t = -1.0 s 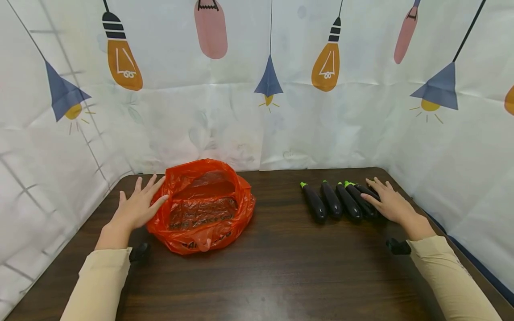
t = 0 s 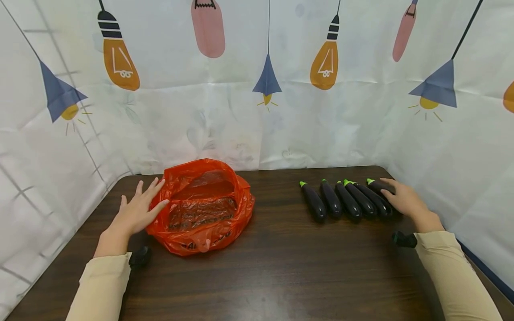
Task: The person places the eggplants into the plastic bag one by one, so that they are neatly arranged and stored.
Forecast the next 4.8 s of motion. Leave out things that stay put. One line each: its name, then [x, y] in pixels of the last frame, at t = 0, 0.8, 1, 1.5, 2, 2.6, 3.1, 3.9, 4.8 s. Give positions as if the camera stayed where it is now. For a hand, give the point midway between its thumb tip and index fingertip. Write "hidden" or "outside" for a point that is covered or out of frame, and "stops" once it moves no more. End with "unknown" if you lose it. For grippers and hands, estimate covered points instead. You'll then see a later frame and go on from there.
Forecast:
dark purple eggplant with green stem: [385, 189] [384, 191] [384, 191] [385, 186] [377, 180] [360, 177] [336, 175] [309, 177] [271, 178]
right hand: [376, 185] [383, 193] [382, 193] [383, 186] [375, 179] [357, 177] [333, 176] [304, 177] [264, 178]

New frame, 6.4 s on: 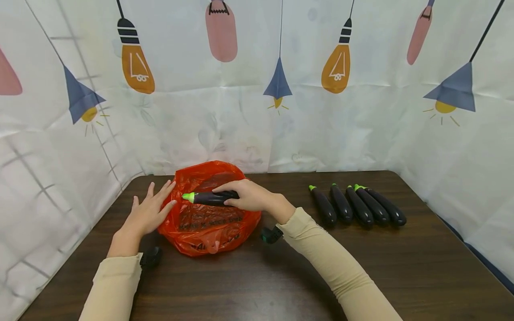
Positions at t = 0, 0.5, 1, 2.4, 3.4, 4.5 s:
dark purple eggplant with green stem: [211, 199] [209, 207] [209, 213] [209, 222] [213, 220] [213, 220]
right hand: [209, 200] [204, 207] [202, 213] [203, 224] [203, 218] [221, 208]

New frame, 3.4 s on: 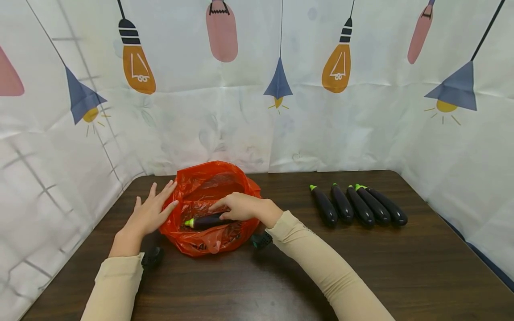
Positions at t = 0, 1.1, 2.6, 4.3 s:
right hand: [204, 218] [222, 208] [299, 190] [363, 183]

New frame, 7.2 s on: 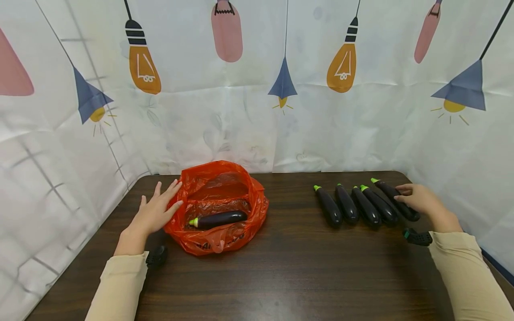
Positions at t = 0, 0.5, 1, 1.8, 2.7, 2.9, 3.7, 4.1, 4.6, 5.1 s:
dark purple eggplant with green stem: hidden hidden [388, 191] [363, 188] [324, 188] [313, 189] [276, 187] [262, 185] [243, 191] [225, 189]

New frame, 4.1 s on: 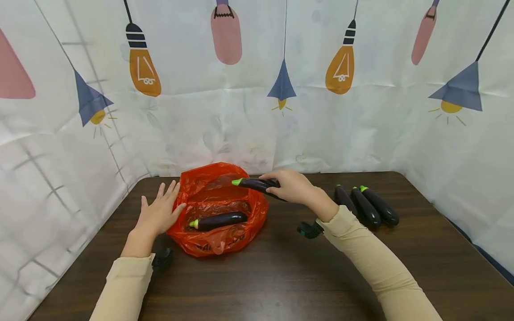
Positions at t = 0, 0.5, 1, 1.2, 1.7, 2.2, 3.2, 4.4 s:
dark purple eggplant with green stem: [262, 186] [243, 192] [226, 190] [218, 191] [215, 199] [216, 201] [218, 205] [219, 209]
right hand: [254, 187] [236, 193] [220, 191] [213, 192] [209, 200] [209, 201] [211, 205] [210, 207]

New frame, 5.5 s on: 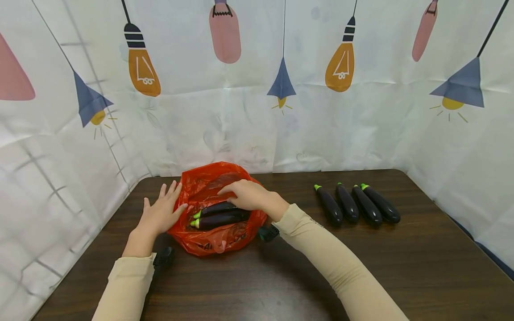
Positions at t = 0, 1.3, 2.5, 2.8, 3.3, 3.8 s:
right hand: [213, 200] [242, 193] [292, 190] [308, 188] [330, 183] [348, 181]

